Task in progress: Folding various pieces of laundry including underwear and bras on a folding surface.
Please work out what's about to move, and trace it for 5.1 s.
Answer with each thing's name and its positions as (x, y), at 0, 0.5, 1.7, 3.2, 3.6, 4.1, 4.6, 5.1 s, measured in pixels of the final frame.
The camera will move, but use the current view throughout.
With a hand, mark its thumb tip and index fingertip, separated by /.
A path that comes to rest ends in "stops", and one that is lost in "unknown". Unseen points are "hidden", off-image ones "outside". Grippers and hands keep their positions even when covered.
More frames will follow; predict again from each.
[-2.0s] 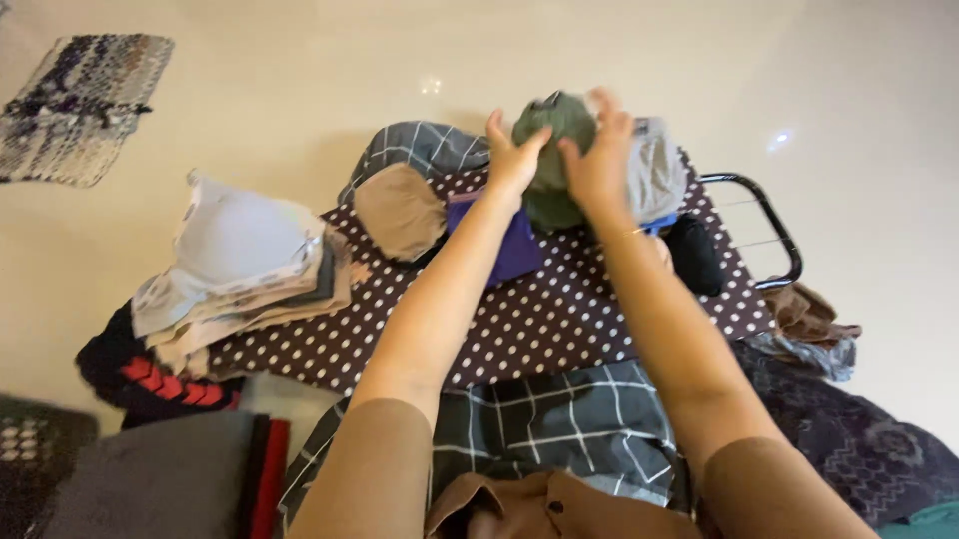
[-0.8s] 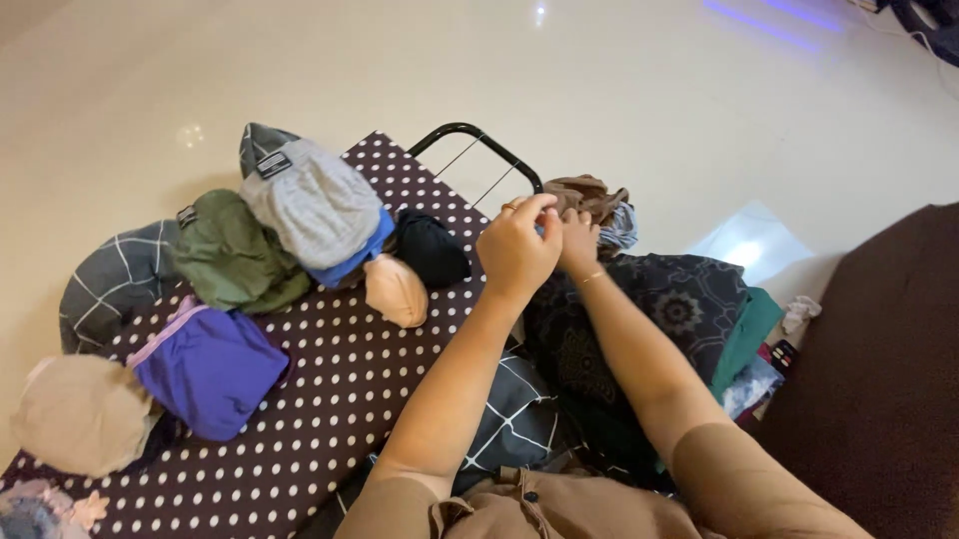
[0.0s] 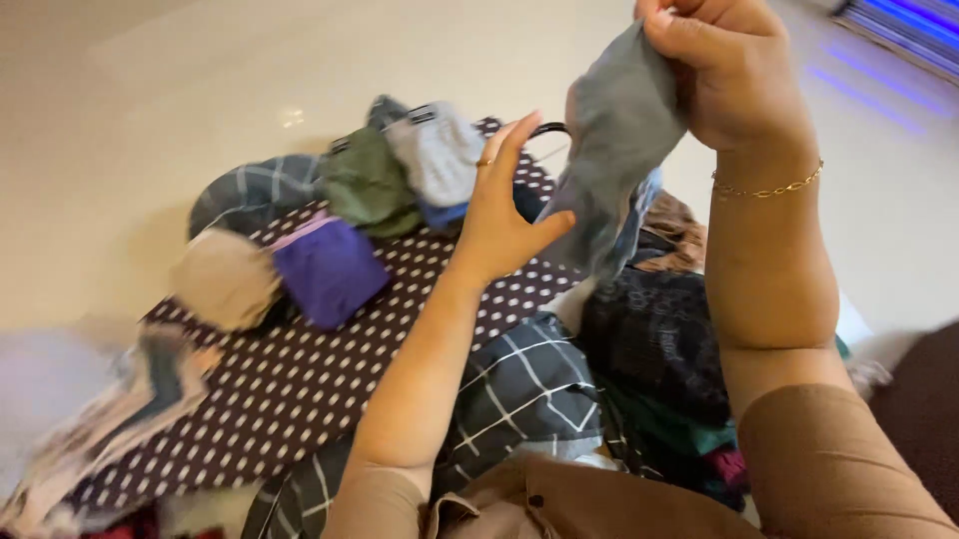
light blue underwear: (617, 150) (266, 271) (325, 361) (273, 322) (243, 325) (270, 334) (292, 227) (301, 247)
left hand: (563, 202)/(542, 123) (243, 283)/(221, 276) (119, 446)/(165, 401) (104, 449)/(131, 396) (100, 281)/(135, 293) (188, 271)/(271, 261) (169, 288)/(164, 273) (206, 361)/(180, 363)
right hand: (654, 16)/(647, 28) (340, 197)/(345, 193) (443, 247)/(402, 267) (405, 135)/(389, 139) (400, 341)/(390, 352) (330, 243)/(303, 227) (399, 138)/(384, 157) (463, 210)/(466, 178)

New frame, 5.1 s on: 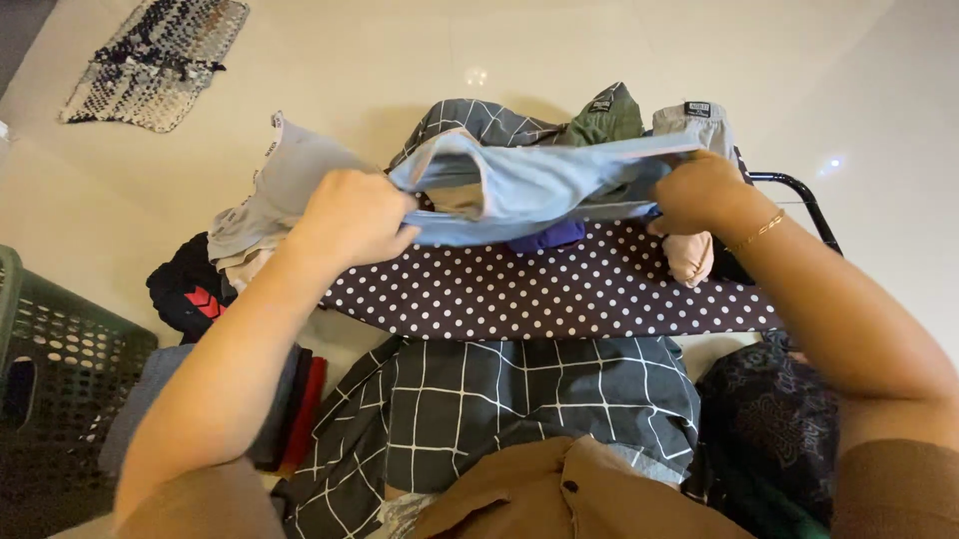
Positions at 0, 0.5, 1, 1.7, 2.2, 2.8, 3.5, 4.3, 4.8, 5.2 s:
light blue underwear: (532, 186) (511, 230) (518, 233) (494, 241) (479, 267) (490, 260) (492, 253) (456, 147) (461, 155) (461, 155)
left hand: (413, 233)/(393, 223) (376, 313)/(345, 262) (352, 238)/(354, 220) (382, 314)/(383, 318) (362, 252)/(369, 244) (523, 244)/(496, 222) (490, 255)/(434, 219) (456, 142)/(405, 119) (487, 133)/(401, 95) (884, 258)/(836, 160)
right hand: (660, 230)/(676, 204) (666, 258)/(690, 266) (707, 199)/(714, 206) (632, 293)/(644, 289) (578, 232)/(585, 213) (552, 243)/(562, 223) (518, 236)/(493, 241) (474, 130)/(491, 106) (562, 154)/(574, 134) (946, 222)/outside

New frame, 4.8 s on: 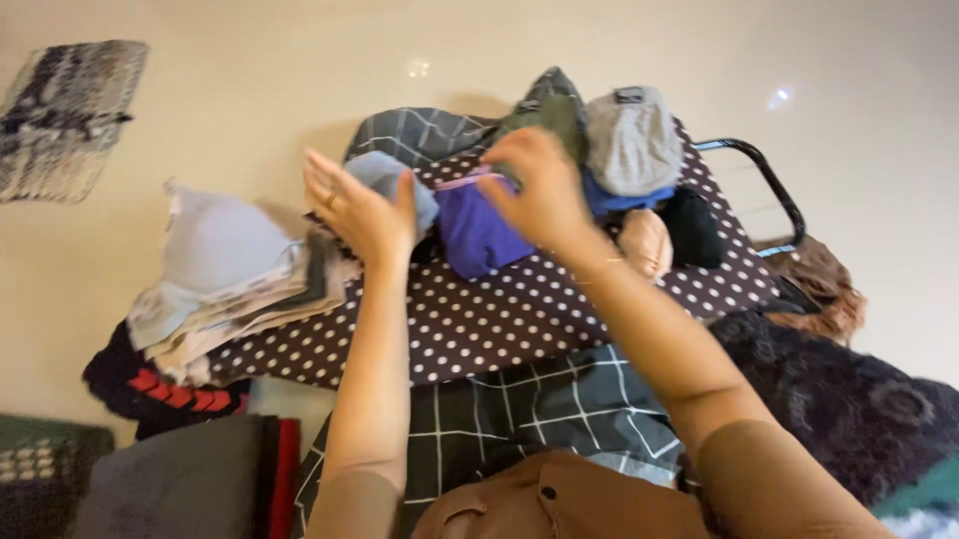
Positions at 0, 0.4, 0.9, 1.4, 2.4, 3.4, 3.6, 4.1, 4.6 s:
tan small garment: (832, 317) (832, 317) (829, 328) (770, 324) (593, 220) (468, 329) (577, 251) (592, 260) (592, 260)
dark gray underwear with pale trim: (790, 295) (790, 295) (790, 295) (790, 295) (790, 295) (790, 295) (790, 295) (790, 295) (743, 306)
left hand: (408, 170)/(304, 155) (825, 225)/(760, 134) (832, 241)/(794, 182) (824, 242)/(812, 207) (528, 207)/(514, 197) (435, 327)/(419, 300) (471, 323)/(459, 295) (747, 267)/(745, 233) (758, 267)/(753, 227)
right hand: (485, 182)/(491, 161) (881, 170)/(903, 162) (780, 301)/(816, 263) (783, 317)/(814, 299) (651, 118)/(635, 123) (483, 328)/(457, 318) (580, 270)/(561, 256) (849, 195)/(870, 163) (714, 305)/(724, 296)

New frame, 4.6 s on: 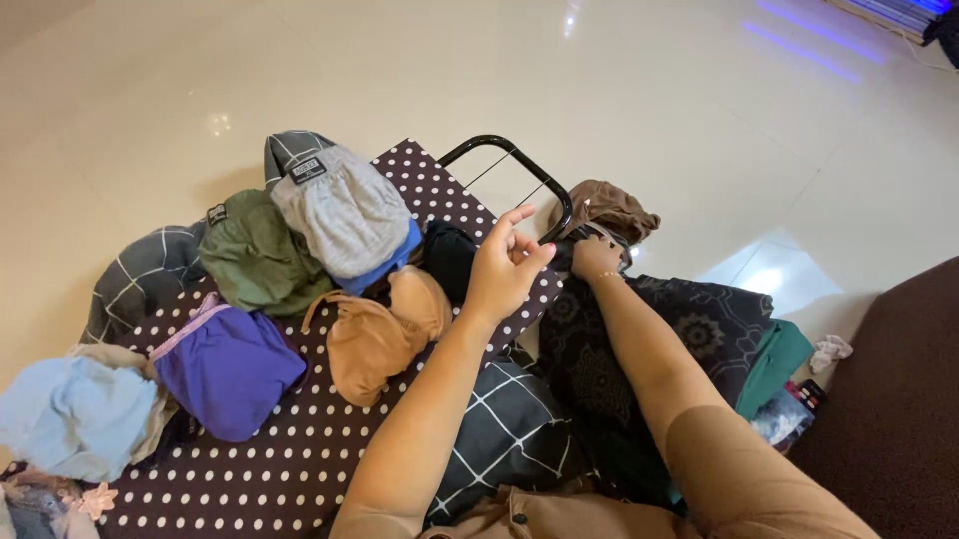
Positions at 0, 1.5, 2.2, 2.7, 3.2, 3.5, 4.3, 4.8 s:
dark gray underwear with pale trim: (599, 244) (238, 395) (214, 482) (253, 445) (145, 490) (154, 489) (77, 455) (306, 468)
left hand: (553, 250)/(535, 211) outside/(87, 363) outside/(96, 420) (153, 482)/(170, 451) outside outside outside outside
right hand: (572, 260)/(578, 246) (240, 332)/(234, 349) (235, 405)/(238, 413) (224, 394)/(234, 393) (265, 340)/(272, 325) (296, 344)/(274, 338) (267, 253)/(249, 258) (426, 400)/(424, 388)

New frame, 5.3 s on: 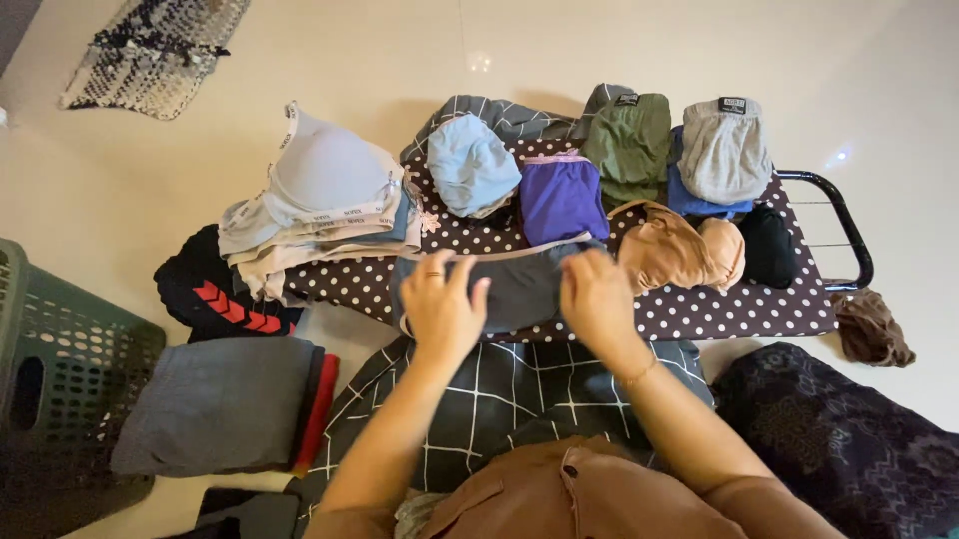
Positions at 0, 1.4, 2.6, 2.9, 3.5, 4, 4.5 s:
dark gray underwear with pale trim: (512, 287) (580, 213) (484, 139) stops
brown underwear: (871, 328) (871, 328) (871, 328) (871, 328) (791, 333) (909, 275) (710, 180)
left hand: (485, 281)/(468, 255) (574, 197)/(541, 154) (596, 151)/(581, 86) (866, 187)/(861, 131) outside (934, 217)/(934, 193) (702, 146)/(638, 28)
right hand: (571, 273)/(573, 260) (595, 195)/(607, 173) (630, 114)/(647, 93) (902, 156)/(924, 142) (819, 336)/(845, 341) outside (760, 145)/(760, 107)

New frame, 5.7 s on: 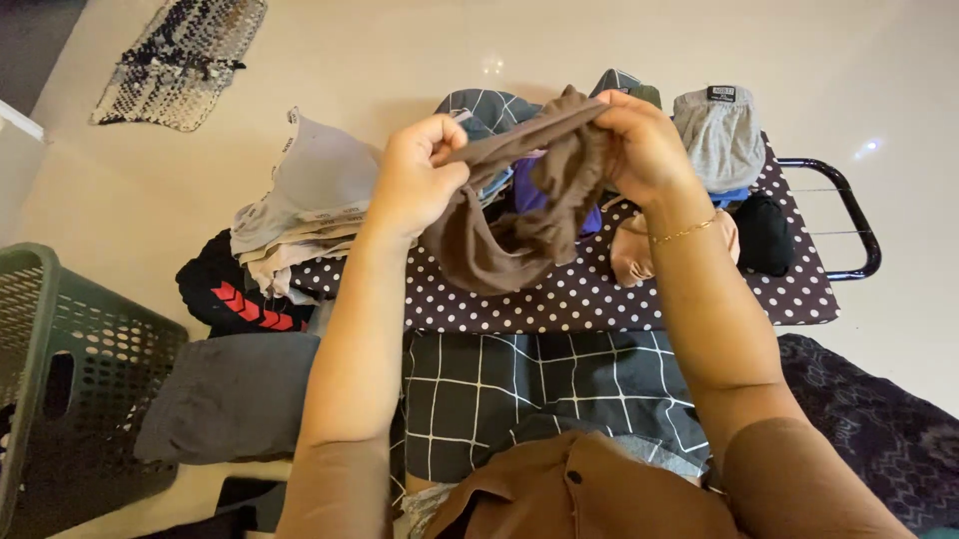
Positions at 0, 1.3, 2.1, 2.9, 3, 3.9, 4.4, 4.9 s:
brown underwear: (517, 210) (518, 279) (532, 238) (522, 233) (521, 255) (448, 195) (438, 226) (450, 293)
left hand: (464, 171)/(458, 165) (436, 266)/(436, 253) (445, 407)/(417, 342) (410, 223)/(391, 221) (426, 205)/(423, 204) (422, 265)/(508, 237) (394, 274)/(501, 249) (266, 293)/(316, 266)
right hand: (595, 114)/(592, 117) (593, 207)/(549, 234) (625, 154)/(634, 144) (644, 205)/(655, 197) (629, 173)/(641, 169) (554, 207)/(555, 201) (613, 192)/(590, 194) (550, 284)/(531, 275)

